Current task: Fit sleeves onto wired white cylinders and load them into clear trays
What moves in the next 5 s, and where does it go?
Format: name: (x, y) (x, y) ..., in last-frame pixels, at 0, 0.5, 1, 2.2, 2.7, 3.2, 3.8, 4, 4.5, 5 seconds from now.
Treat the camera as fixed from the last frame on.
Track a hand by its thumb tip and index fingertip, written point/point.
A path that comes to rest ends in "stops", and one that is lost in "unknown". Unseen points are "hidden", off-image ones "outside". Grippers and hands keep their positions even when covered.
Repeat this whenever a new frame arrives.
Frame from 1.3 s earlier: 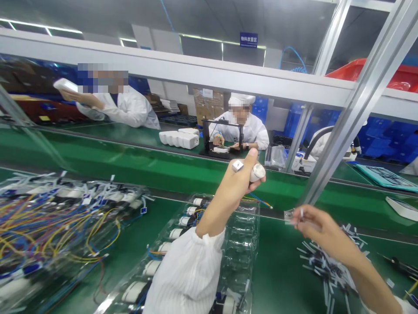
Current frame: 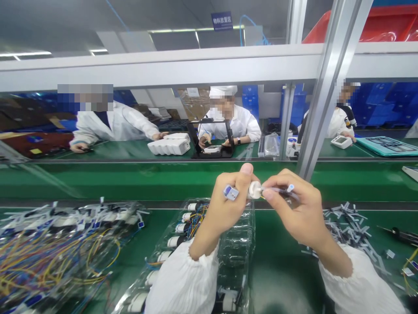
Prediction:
wired white cylinder with blue valve: (255, 189) (256, 188) (262, 188) (284, 191) (285, 205) (290, 215) (284, 206) (272, 203) (267, 208) (276, 213)
branched translucent sleeve with black joint: (279, 190) (278, 188) (282, 190) (300, 171) (296, 174) (294, 198) (285, 188) (281, 184) (281, 186) (286, 194)
left hand: (255, 161)/(257, 196) (259, 160)/(258, 196) (258, 166)/(260, 200) (267, 166)/(268, 179) (261, 168)/(248, 174) (258, 170)/(249, 168) (263, 171)/(259, 175) (277, 178)/(271, 188) (287, 190)/(276, 194) (291, 190)/(281, 197)
right hand: (265, 190)/(263, 192) (264, 190)/(264, 193) (272, 185)/(265, 196) (287, 163)/(293, 165) (298, 156)/(295, 164) (294, 202)/(290, 196) (292, 202)/(288, 204) (286, 196)/(277, 199) (274, 204)/(268, 211) (276, 202)/(284, 173)

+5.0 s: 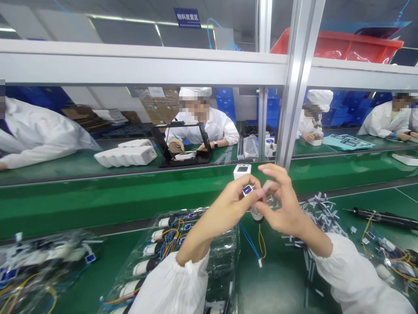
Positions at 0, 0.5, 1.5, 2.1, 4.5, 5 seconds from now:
wired white cylinder with blue valve: (257, 213) (260, 206) (274, 201) (274, 202) (242, 209) (246, 215)
branched translucent sleeve with black joint: (265, 194) (259, 185) (272, 179) (269, 183) (248, 197) (252, 199)
left hand: (269, 189)/(260, 197) (261, 183)/(259, 189) (254, 179)/(252, 174) (256, 185)/(258, 185) (242, 187)/(244, 185) (242, 189)/(244, 186)
right hand: (257, 202)/(261, 174) (254, 191)/(256, 178) (264, 176)/(264, 178) (261, 181)/(263, 187) unknown

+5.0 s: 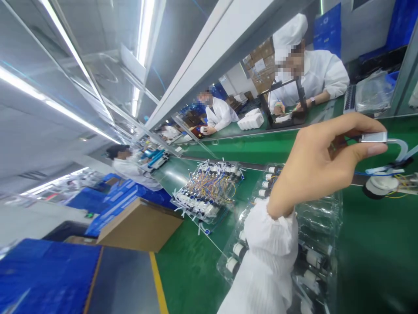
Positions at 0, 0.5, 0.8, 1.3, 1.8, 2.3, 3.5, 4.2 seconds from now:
wired white cylinder with blue valve: (380, 185) (393, 181) (390, 187) (367, 183) (355, 182) (392, 169) (342, 219) (302, 216)
branched translucent sleeve with black joint: (400, 162) (404, 154) (400, 153) (368, 157) (352, 163) (355, 153) (311, 214) (288, 203)
left hand: (376, 142)/(382, 138) (393, 135)/(391, 134) (401, 130)/(384, 127) (395, 125)/(380, 127) (382, 113)/(364, 116) (354, 110)/(339, 113) (325, 209)/(313, 202) (289, 206)/(288, 202)

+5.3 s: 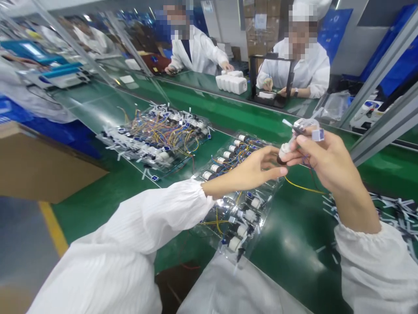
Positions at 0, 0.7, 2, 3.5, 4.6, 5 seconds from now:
wired white cylinder with blue valve: (286, 153) (264, 177) (256, 181) (248, 191) hidden hidden
branched translucent sleeve with black joint: (297, 132) (277, 186) (274, 190) (268, 193) hidden hidden
left hand: (292, 172)/(285, 159) (262, 176)/(260, 171) (260, 176)/(258, 182) (255, 188)/(262, 184) (319, 190)/(313, 188) outside
right hand: (292, 136)/(297, 142) (291, 179)/(289, 176) (288, 208)/(279, 200) (265, 193)/(258, 175) unknown

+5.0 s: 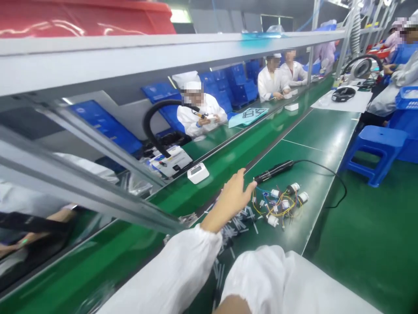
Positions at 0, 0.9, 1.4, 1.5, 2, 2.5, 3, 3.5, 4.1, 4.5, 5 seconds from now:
wired white cylinder with blue valve: hidden hidden (249, 195) (233, 199) outside (41, 295) (15, 274) outside outside outside outside
branched translucent sleeve with black joint: hidden hidden hidden hidden hidden hidden hidden hidden (183, 227) (193, 233) outside
left hand: (253, 183)/(246, 173) (261, 185)/(258, 188) (239, 159)/(241, 174) (214, 155)/(219, 169) (26, 234)/(32, 258) outside/(84, 305) outside/(77, 263) outside outside outside outside

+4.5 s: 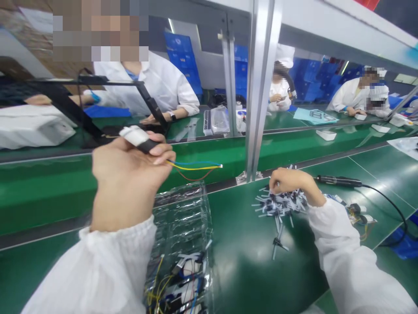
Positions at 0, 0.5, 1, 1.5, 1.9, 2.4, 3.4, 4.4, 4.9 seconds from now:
wired white cylinder with blue valve: (138, 139) (173, 157) (169, 162) (171, 162) (177, 166) (184, 173) (234, 168) (229, 179) (230, 175)
branched translucent sleeve with black joint: (273, 187) (253, 145) (204, 153) (207, 155) (208, 160) (217, 170) (224, 139) (218, 148) (209, 147)
left hand: (138, 138)/(140, 135) (161, 122)/(176, 157) (151, 117)/(176, 164) (148, 127)/(170, 169) (150, 139)/(173, 176) (166, 146)/(171, 179) (195, 136)/(202, 157) (181, 134)/(182, 135) (197, 144)/(198, 140)
right hand: (275, 192)/(274, 195) (259, 123)/(262, 132) (177, 165)/(186, 156) (185, 165)/(182, 164) (183, 161)/(186, 169) (201, 164)/(188, 177) (215, 134)/(218, 138) (201, 144)/(207, 144) (199, 151)/(198, 152)

